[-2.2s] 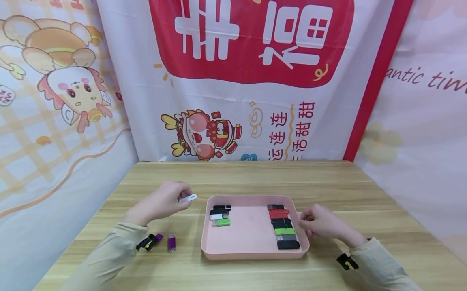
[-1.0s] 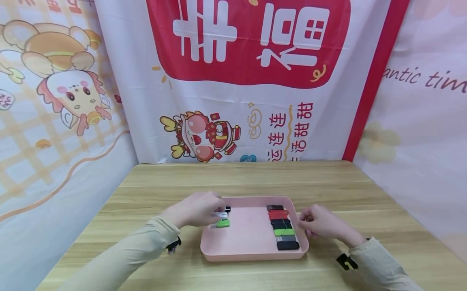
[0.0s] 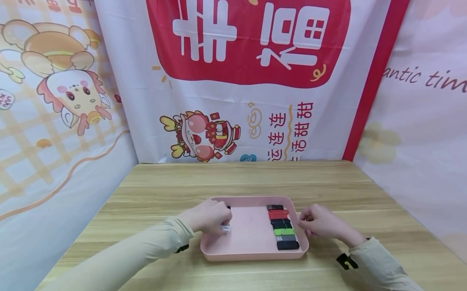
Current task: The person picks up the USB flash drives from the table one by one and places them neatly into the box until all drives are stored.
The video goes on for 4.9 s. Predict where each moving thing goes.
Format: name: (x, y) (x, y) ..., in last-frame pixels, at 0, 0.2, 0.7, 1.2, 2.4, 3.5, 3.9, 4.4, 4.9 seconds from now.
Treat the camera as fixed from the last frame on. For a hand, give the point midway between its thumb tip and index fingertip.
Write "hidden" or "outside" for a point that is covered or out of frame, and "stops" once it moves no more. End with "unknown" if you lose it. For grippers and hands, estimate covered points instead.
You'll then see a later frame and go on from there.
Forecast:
left hand: (219, 227) (219, 226) (214, 225) (212, 224) (174, 215) (156, 236) (156, 240) (154, 244) (153, 243)

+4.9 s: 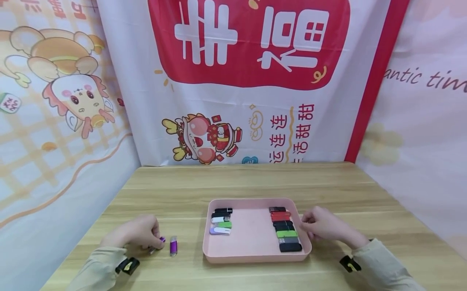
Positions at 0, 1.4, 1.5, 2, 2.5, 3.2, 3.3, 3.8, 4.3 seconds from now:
purple USB flash drive: (159, 242) (162, 235) (164, 234) (171, 228) (176, 225) (200, 217) (203, 216) (221, 212) (224, 226)
left hand: (155, 245) (161, 237) (163, 235) (170, 231) (175, 229) (198, 220) (202, 218) (219, 216) (224, 228)

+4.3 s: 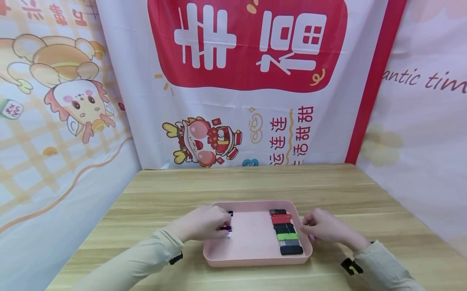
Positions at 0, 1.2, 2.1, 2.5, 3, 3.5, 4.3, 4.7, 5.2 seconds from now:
purple USB flash drive: (225, 229) (223, 239) (219, 241) stops
left hand: (224, 231) (216, 238) (192, 223) (179, 231) (173, 237) (173, 243) (174, 246) stops

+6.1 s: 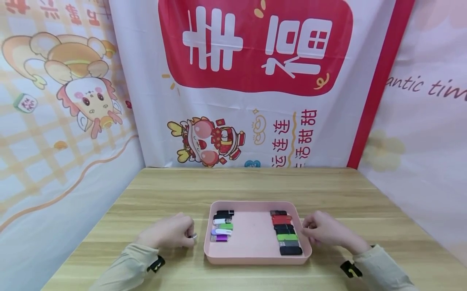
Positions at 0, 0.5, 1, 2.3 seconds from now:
purple USB flash drive: (192, 238) (196, 228) (211, 218) (222, 241)
left hand: (184, 239) (190, 231) (210, 222) (213, 240)

